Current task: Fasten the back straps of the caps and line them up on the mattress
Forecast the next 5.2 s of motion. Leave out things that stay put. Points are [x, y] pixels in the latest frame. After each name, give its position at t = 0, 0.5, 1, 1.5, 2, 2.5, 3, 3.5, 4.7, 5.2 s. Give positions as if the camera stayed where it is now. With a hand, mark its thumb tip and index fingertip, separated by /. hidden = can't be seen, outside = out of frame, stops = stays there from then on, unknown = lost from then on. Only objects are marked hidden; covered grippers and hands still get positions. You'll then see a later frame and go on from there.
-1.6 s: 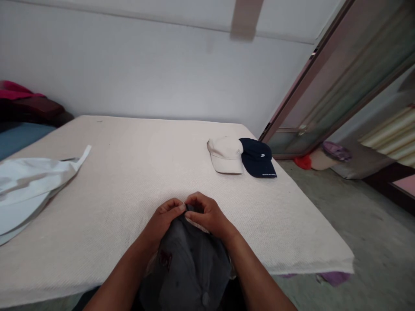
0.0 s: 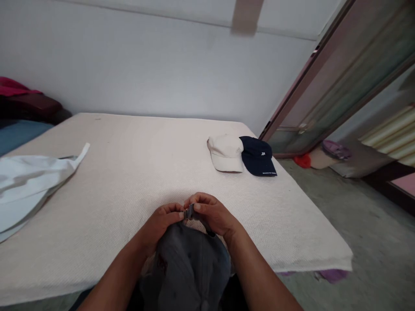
left hand: [186, 214]/[185, 214] [187, 219]/[185, 216] [190, 217]/[188, 217] [187, 214]/[185, 215] [186, 214]/[189, 212] [189, 217]/[189, 216] [192, 219]/[191, 221] [193, 220]/[192, 219] [190, 217]/[186, 218] [188, 217]/[186, 217]
right hand: [194, 208]/[194, 207] [193, 217]/[196, 215] [191, 214]/[191, 212] [194, 215]/[195, 211] [191, 210]/[189, 209] [190, 216]/[187, 211] [193, 218]/[188, 214] [193, 219]/[190, 215] [191, 211]/[193, 206] [194, 214]/[195, 208]

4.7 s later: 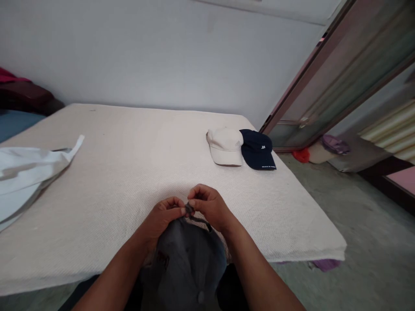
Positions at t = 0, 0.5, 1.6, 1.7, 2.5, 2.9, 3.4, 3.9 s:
right hand: [189, 203]/[191, 199] [192, 207]/[193, 201] [191, 213]/[188, 210] [191, 213]/[189, 211] [193, 212]/[190, 209] [189, 211]/[188, 209] [187, 209]/[188, 208] [185, 209]/[188, 208]

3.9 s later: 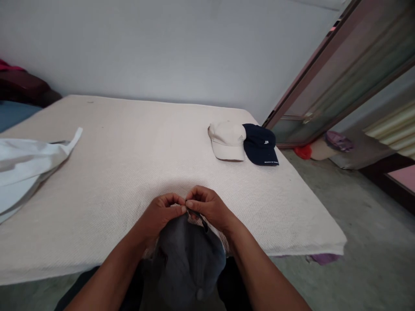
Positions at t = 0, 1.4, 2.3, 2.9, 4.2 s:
right hand: [186, 203]/[189, 202] [187, 202]/[191, 201] [189, 200]/[195, 203] [195, 200]/[195, 199] [194, 208]/[192, 203]

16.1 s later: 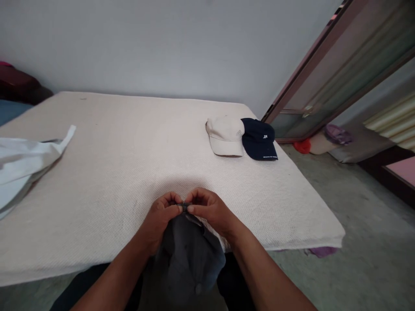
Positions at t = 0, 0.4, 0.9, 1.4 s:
right hand: [188, 209]/[188, 204] [189, 206]/[188, 205] [186, 210]/[186, 202] [189, 200]/[192, 204]

